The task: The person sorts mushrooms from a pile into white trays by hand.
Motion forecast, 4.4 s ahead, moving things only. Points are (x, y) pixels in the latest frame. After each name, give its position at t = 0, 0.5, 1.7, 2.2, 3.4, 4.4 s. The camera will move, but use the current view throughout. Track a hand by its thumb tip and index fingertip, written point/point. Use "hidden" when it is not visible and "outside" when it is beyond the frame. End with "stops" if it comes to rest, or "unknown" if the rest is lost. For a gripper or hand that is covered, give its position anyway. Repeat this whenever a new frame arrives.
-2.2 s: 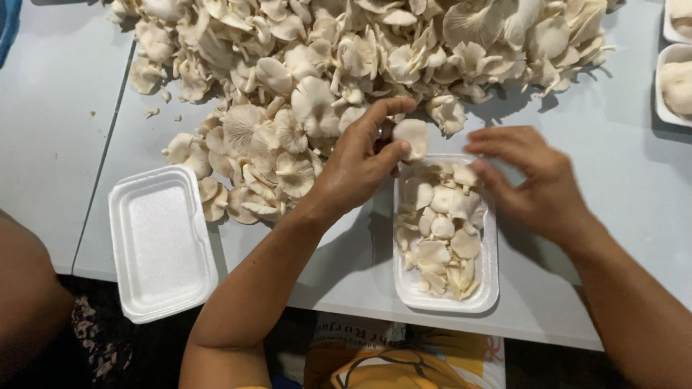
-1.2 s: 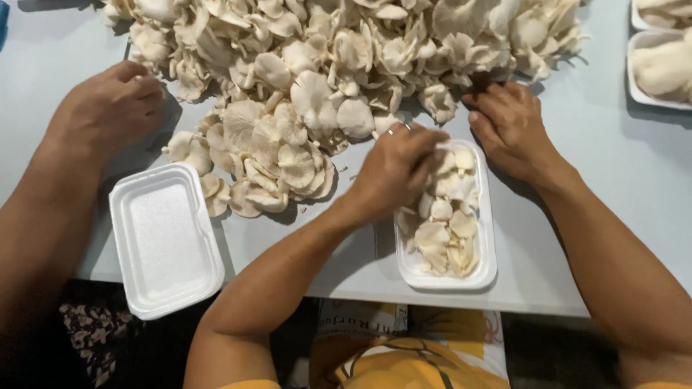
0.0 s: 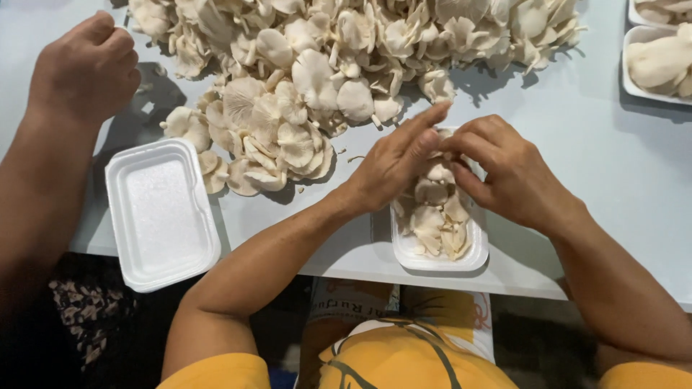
round white oyster mushroom: (355, 99) (355, 99) hidden hidden hidden (419, 152)
left hand: (431, 135)/(447, 101) (434, 157)/(452, 145) (387, 103)/(398, 91) (389, 91)/(393, 79) (373, 103)/(389, 98) (427, 133)/(426, 129)
right hand: (451, 162)/(441, 145) (507, 127)/(482, 124) (477, 123)/(466, 126) (477, 121)/(466, 125) (480, 123)/(470, 128) (452, 162)/(445, 146)

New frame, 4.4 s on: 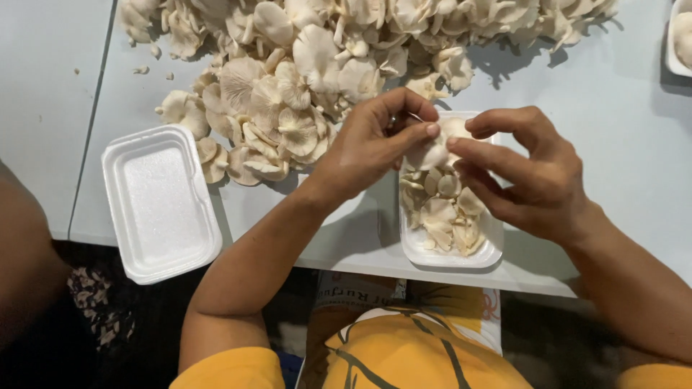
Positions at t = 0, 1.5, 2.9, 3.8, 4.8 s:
round white oyster mushroom: (426, 150) (425, 173) stops
left hand: (436, 129)/(435, 123) (429, 161)/(434, 121) (427, 93)/(443, 93) (458, 156)/(462, 113) (344, 128)/(348, 140)
right hand: (462, 161)/(455, 144) (535, 100)/(538, 93) (535, 99)/(531, 101) (513, 115)/(507, 115) (503, 124)/(489, 128)

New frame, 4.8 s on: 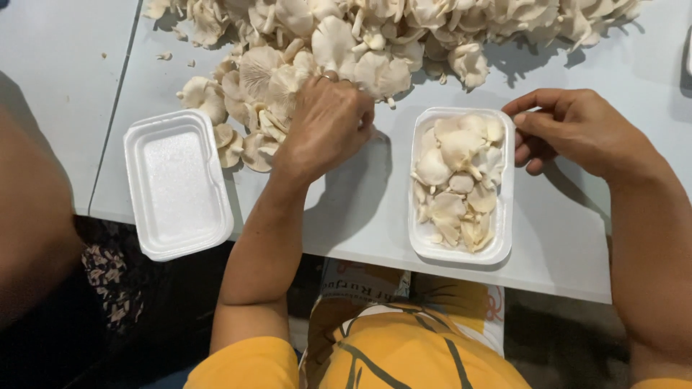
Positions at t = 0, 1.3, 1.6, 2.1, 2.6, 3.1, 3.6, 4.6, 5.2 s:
bunch of mushroom stem scraps: hidden hidden (394, 137) (380, 173) hidden hidden hidden hidden hidden
left hand: (358, 115)/(361, 128) (354, 122)/(354, 138) (368, 124)/(373, 139) (370, 169)/(375, 166) (480, 120)/(484, 129) (595, 24)/(596, 47) (436, 104)/(433, 108) (417, 100)/(424, 99) (420, 99)/(428, 89)
right hand: (516, 117)/(502, 121) (516, 117)/(500, 123) (514, 115)/(501, 122) (511, 113)/(499, 119) (558, 75)/(542, 85) (594, 44)/(592, 63) (637, 73)/(612, 64) (608, 92)/(599, 82) (505, 102)/(498, 89)

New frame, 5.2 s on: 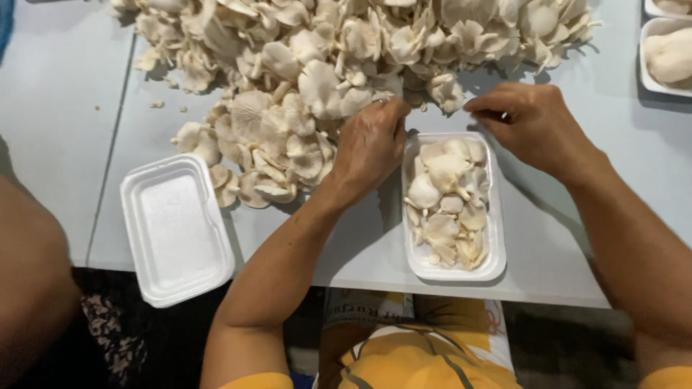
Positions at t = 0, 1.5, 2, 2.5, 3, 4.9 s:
bunch of mushroom stem scraps: hidden (376, 99) (387, 117) (395, 106) hidden hidden
left hand: (396, 122)/(402, 113) (362, 55)/(386, 83) (399, 86)/(412, 98) (395, 64)/(417, 92) (398, 76)/(407, 78) outside
right hand: (475, 118)/(467, 108) (378, 74)/(373, 70) (420, 95)/(426, 101) (407, 104)/(423, 100) (494, 98)/(496, 96) (515, 109)/(508, 114)

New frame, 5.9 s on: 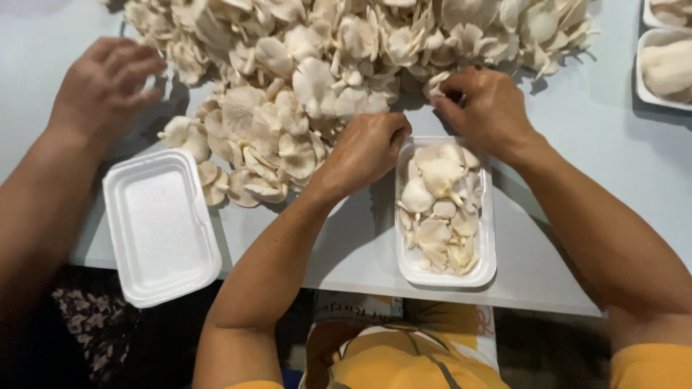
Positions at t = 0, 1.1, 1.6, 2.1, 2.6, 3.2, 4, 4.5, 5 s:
white foam tray of mushrooms: (446, 212) (446, 212) (446, 212) (446, 212) (446, 212) (446, 212) (446, 212) (446, 212) (433, 198)
ruffled oyster mushroom: (440, 89) (429, 242) (431, 235) (438, 228) (441, 222) (443, 207) stops
smooth pale oyster mushroom: hidden hidden hidden hidden hidden hidden (417, 214) (426, 213) (420, 190)
left hand: (402, 135)/(405, 142) (377, 168)/(379, 154) (388, 197)/(393, 205) (404, 195)/(403, 181) (436, 195)/(441, 186) (336, 80)/(339, 81) (410, 205)/(416, 210) (417, 184)/(428, 180) (279, 74)/(273, 80)
right hand: (434, 103)/(448, 105) (463, 269)/(447, 253) (465, 257)/(449, 246) (472, 244)/(455, 237) (476, 225)/(459, 220) (507, 177)/(494, 161) (475, 158)/(465, 146) (473, 163)/(464, 147) (474, 154)/(471, 145)

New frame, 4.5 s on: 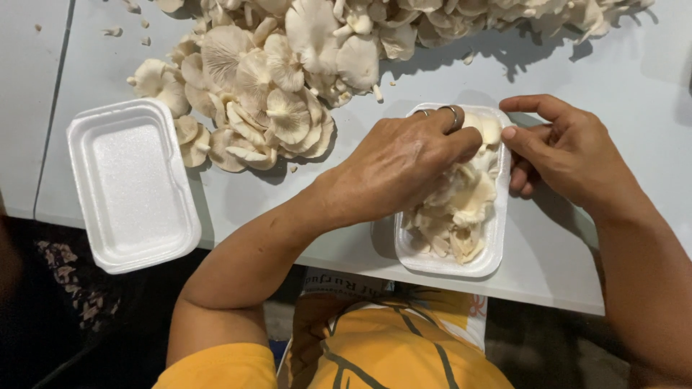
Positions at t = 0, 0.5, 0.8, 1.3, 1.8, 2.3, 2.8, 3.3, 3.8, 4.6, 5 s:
white foam tray of mushrooms: (453, 190) (451, 172) (446, 175) (451, 177) stops
smooth pale oyster mushroom: (442, 187) (438, 161) (438, 161) (438, 161) (438, 161) (438, 161) (438, 161) (438, 161) (438, 161) (438, 161) hidden
flat white oyster mushroom: hidden hidden hidden hidden outside (465, 151) (424, 191) (424, 189) (427, 192) (420, 192) hidden
left hand: (440, 154)/(455, 150) outside/(273, 7) (291, 63)/(266, 47) (235, 8)/outside outside (447, 144)/(471, 128) (404, 184)/(403, 184) (404, 174)/(413, 171) (422, 178)/(429, 172) (261, 95)/(289, 81) (487, 131)/(482, 112)
right hand: (506, 132)/(497, 112) (510, 122)/(506, 111) (516, 129)/(504, 104) (523, 126)/(512, 103) (519, 126)/(508, 103) (517, 125)/(506, 108) (519, 126)/(506, 109) (518, 129)/(506, 110) (519, 131)/(506, 113) (519, 131)/(506, 118) (565, 111)/(540, 122)

